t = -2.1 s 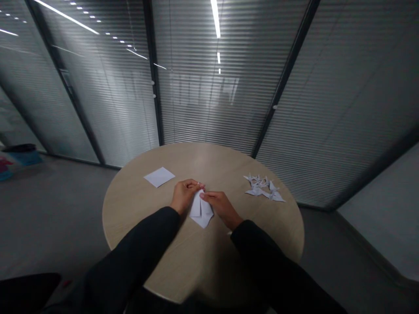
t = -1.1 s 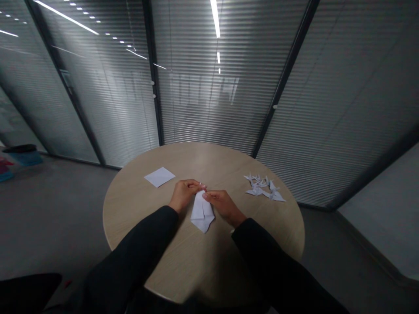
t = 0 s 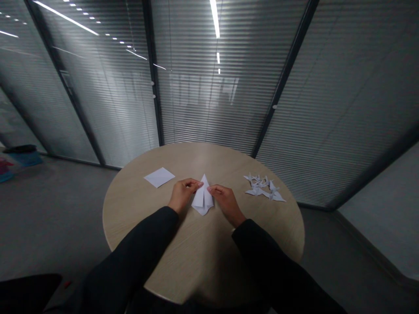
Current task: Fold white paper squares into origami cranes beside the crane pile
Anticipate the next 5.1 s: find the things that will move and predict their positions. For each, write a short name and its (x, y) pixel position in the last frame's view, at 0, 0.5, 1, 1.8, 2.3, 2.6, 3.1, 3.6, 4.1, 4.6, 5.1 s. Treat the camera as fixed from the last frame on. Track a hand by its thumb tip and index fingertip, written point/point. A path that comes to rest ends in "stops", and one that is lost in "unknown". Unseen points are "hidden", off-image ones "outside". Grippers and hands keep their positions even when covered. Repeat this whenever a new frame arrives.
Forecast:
partly folded white paper: (204, 197) (203, 199) (203, 200) (202, 207) (201, 209) (202, 213) (201, 214) (201, 210) (199, 205) (198, 199) (204, 194)
left hand: (204, 183)/(201, 186) (202, 182)/(201, 186) (203, 182)/(201, 186) (205, 184)/(203, 186) (203, 184)/(203, 187) (208, 185)/(205, 189) (206, 182)/(199, 190) (208, 185)/(203, 191) (205, 182)/(198, 191) (196, 177)/(195, 182) (195, 179)/(193, 177)

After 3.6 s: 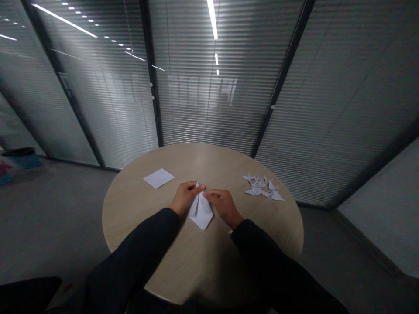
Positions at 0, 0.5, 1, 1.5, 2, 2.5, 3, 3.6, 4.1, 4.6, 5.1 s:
partly folded white paper: (201, 211) (199, 206) (198, 200) (203, 195) (207, 198) (201, 187) (198, 183) (198, 178) (199, 177) (201, 178) (206, 181)
left hand: (207, 186)/(202, 192) (204, 184)/(198, 192) (195, 178)/(194, 183) (195, 180)/(192, 178) (208, 192)/(206, 193) unknown
right hand: (203, 194)/(202, 198) (203, 194)/(202, 199) (205, 192)/(201, 193) (210, 189)/(209, 190) (211, 187)/(208, 183) (200, 198)/(196, 186) (205, 195)/(201, 197) (204, 196)/(196, 193) (201, 197)/(197, 199) (206, 191)/(204, 192) (210, 187)/(213, 190)

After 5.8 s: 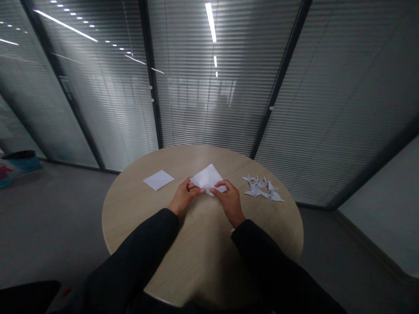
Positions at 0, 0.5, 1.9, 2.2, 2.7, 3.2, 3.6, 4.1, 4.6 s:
partly folded white paper: (208, 179) (208, 181) (207, 185) (208, 189) (208, 190) (209, 190) (209, 190) (209, 191) (205, 191)
left hand: (206, 191)/(202, 181) (204, 187)/(201, 180) (198, 185)/(192, 170) (199, 185)/(189, 167) (198, 182)/(189, 169) (197, 181)/(196, 179) (195, 180)/(197, 179) (194, 180)/(196, 180) (193, 177)/(191, 182)
right hand: (211, 188)/(216, 187) (210, 189)/(221, 173) (209, 194)/(208, 191) (206, 196)/(206, 193) (206, 196)/(206, 196) (207, 196)/(207, 198) (207, 197)/(208, 199) (207, 197)/(209, 200) (203, 198)/(205, 198)

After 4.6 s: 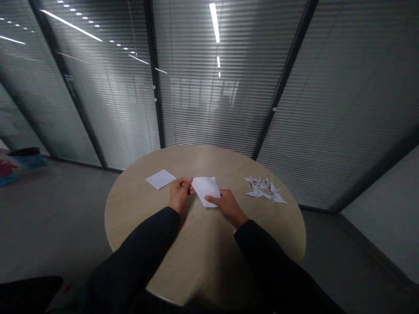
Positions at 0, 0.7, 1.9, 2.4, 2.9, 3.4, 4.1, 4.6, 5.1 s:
partly folded white paper: (207, 191) (207, 190) (210, 189) (211, 190) (210, 197) (212, 214) (215, 203) stops
left hand: (195, 177)/(193, 182) (200, 180)/(198, 190) (207, 187)/(210, 189) (208, 188)/(208, 190) (210, 193)/(209, 195) (215, 208)/(213, 208) (210, 195)/(208, 204) (209, 196)/(207, 205) (210, 197)/(203, 209)
right hand: (205, 198)/(206, 199) (204, 196)/(203, 195) (206, 195)/(206, 194) (206, 195)/(205, 193) (217, 184)/(215, 184) (211, 192)/(213, 196) (220, 184)/(220, 186) (216, 187)/(216, 191) (214, 188)/(216, 193)

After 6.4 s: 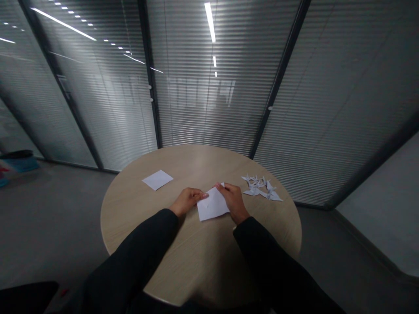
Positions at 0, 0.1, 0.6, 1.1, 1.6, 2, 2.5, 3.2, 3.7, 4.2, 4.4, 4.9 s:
partly folded white paper: (213, 204) (213, 204) (210, 213) (205, 194) (200, 198) (198, 198) (196, 196) (201, 201) (201, 202) stops
left hand: (210, 195)/(204, 204) (210, 194)/(203, 205) (212, 204)/(209, 205) (204, 190)/(201, 189) (197, 182)/(195, 190) (194, 181)/(197, 187) (197, 183)/(197, 186) (204, 187)/(203, 187) (199, 180)/(200, 183) (196, 180)/(198, 182) (195, 179)/(196, 183) (194, 178)/(194, 185)
right hand: (215, 184)/(215, 192) (216, 184)/(215, 191) (208, 192)/(209, 197) (208, 193)/(208, 188) (209, 192)/(202, 185) (207, 196)/(198, 190) (208, 199)/(197, 189) (199, 201)/(200, 204) (199, 203)/(200, 206) stops

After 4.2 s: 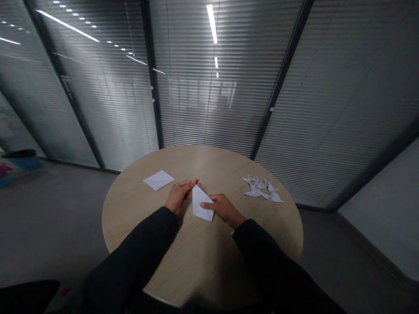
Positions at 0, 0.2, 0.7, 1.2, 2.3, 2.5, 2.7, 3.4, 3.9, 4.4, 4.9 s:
left hand: (198, 181)/(199, 182) (196, 180)/(197, 184) (195, 179)/(195, 186) (199, 183)/(198, 188) (202, 186)/(197, 191) (202, 186)/(197, 192) (205, 189)/(200, 191) (202, 186)/(198, 192) (205, 189)/(199, 196) (201, 185)/(198, 192) (197, 181)/(196, 187)
right hand: (200, 205)/(202, 208) (200, 205)/(201, 208) (199, 206)/(201, 209) (200, 205)/(200, 208) (198, 206)/(199, 207) (199, 206)/(200, 207) (199, 206)/(200, 207) (198, 205)/(199, 207) (204, 195)/(206, 203) (204, 196)/(203, 202) (205, 196)/(202, 199)

